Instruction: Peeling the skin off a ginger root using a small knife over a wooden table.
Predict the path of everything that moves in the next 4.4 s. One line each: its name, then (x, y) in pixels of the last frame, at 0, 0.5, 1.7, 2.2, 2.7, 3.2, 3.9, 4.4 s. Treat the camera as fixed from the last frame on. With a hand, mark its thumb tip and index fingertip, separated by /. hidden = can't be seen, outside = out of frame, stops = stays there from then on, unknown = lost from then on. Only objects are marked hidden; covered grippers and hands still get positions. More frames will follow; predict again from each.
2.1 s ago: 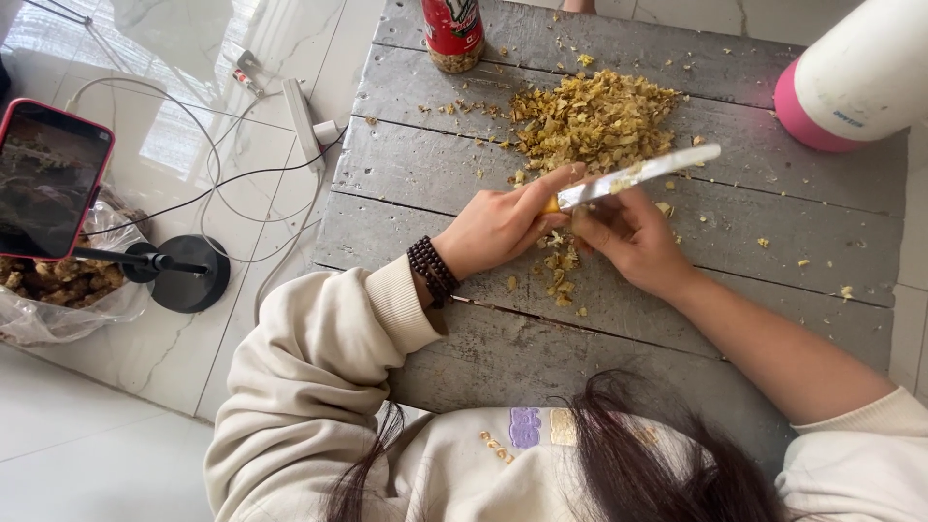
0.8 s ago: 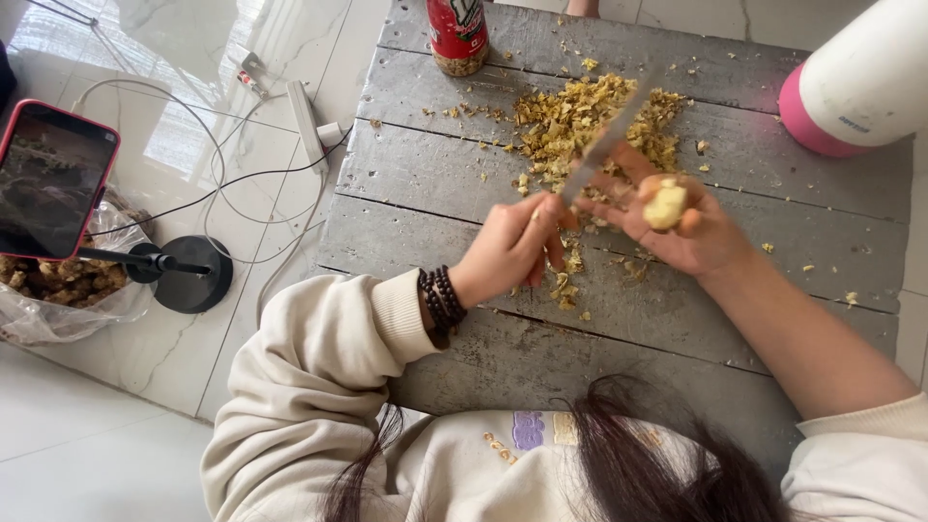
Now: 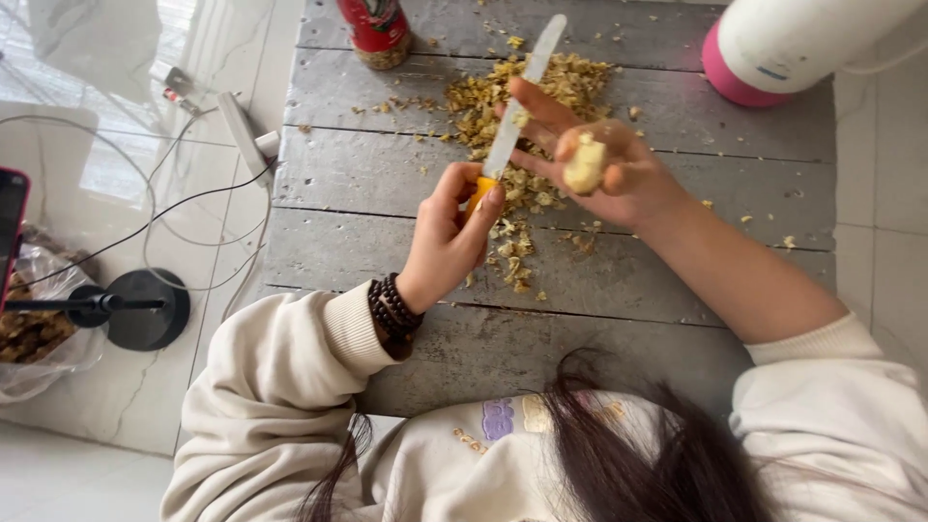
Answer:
small knife with yellow handle: (510, 128) (510, 151) (479, 130) (446, 109) (505, 154) (513, 172) (519, 158) (524, 172)
piece of ginger root: (584, 164) (544, 147) (564, 120) (514, 112) (518, 156) (516, 149) (528, 166) (526, 156)
left hand: (497, 194)/(491, 193) (501, 206)/(485, 204) (478, 184)/(468, 181) (454, 168)/(447, 157) (478, 188)/(471, 194) (486, 202)/(470, 200) stops
right hand: (602, 181)/(563, 155) (567, 158)/(523, 137) (587, 129)/(545, 118) (528, 122)/(493, 107) (500, 181)/(472, 160) (492, 192)/(480, 147) (492, 178)/(493, 164) (494, 189)/(499, 168)

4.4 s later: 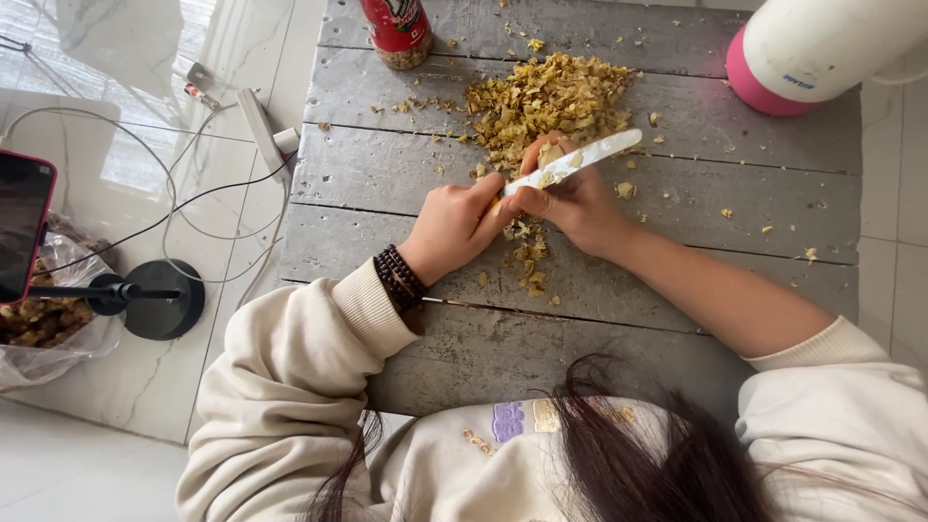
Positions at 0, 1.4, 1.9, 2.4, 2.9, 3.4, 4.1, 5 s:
piece of ginger root: (551, 160) (554, 176) (549, 176) (554, 182) (555, 184) (553, 185) (552, 179) (549, 170)
right hand: (517, 191)/(522, 170) (515, 181)/(512, 173) (511, 182)/(504, 176) (515, 191)/(514, 179) stops

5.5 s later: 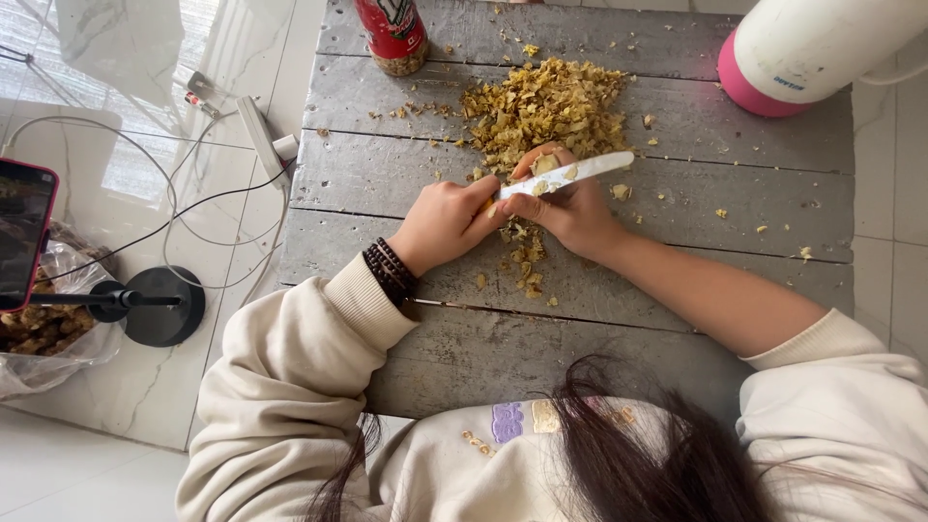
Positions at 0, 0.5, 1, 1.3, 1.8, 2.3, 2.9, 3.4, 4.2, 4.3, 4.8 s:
piece of ginger root: (547, 170) (546, 170) (550, 182) (543, 180) (542, 181) (551, 184) (549, 189) (548, 191) (548, 188) (549, 189) (543, 179)

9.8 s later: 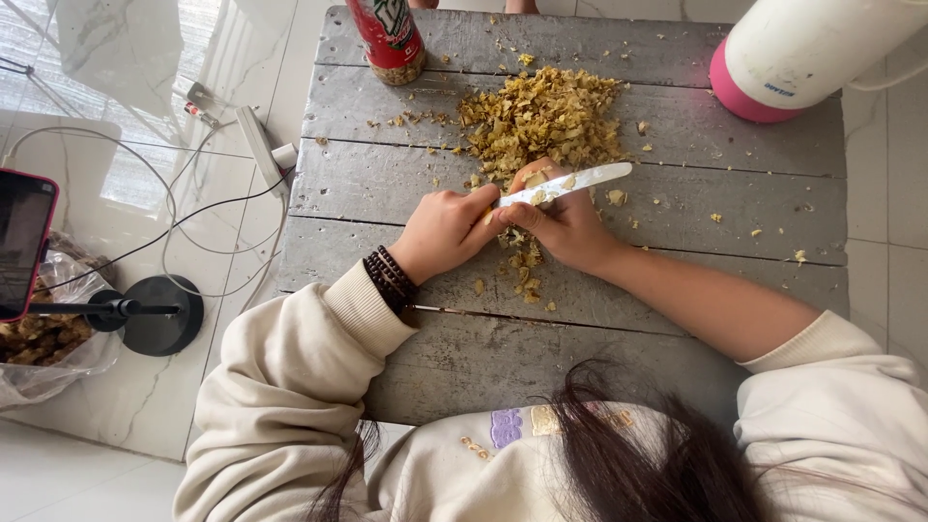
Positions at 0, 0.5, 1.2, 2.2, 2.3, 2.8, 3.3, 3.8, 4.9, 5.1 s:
piece of ginger root: (538, 183) (536, 186) (535, 184) (541, 183) (540, 180) (548, 206) (544, 178) (549, 191) (541, 182) (542, 182)

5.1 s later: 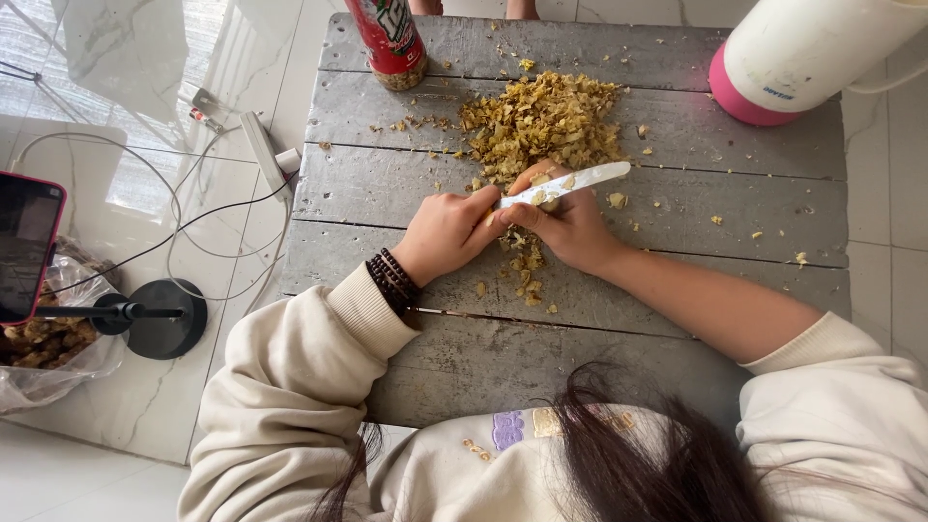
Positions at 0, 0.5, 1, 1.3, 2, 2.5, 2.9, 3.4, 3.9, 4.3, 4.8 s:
piece of ginger root: (544, 186) (541, 186) (542, 187) (548, 205) (543, 188) (540, 188) (546, 205) (545, 203) (539, 186) (535, 185) (544, 201)

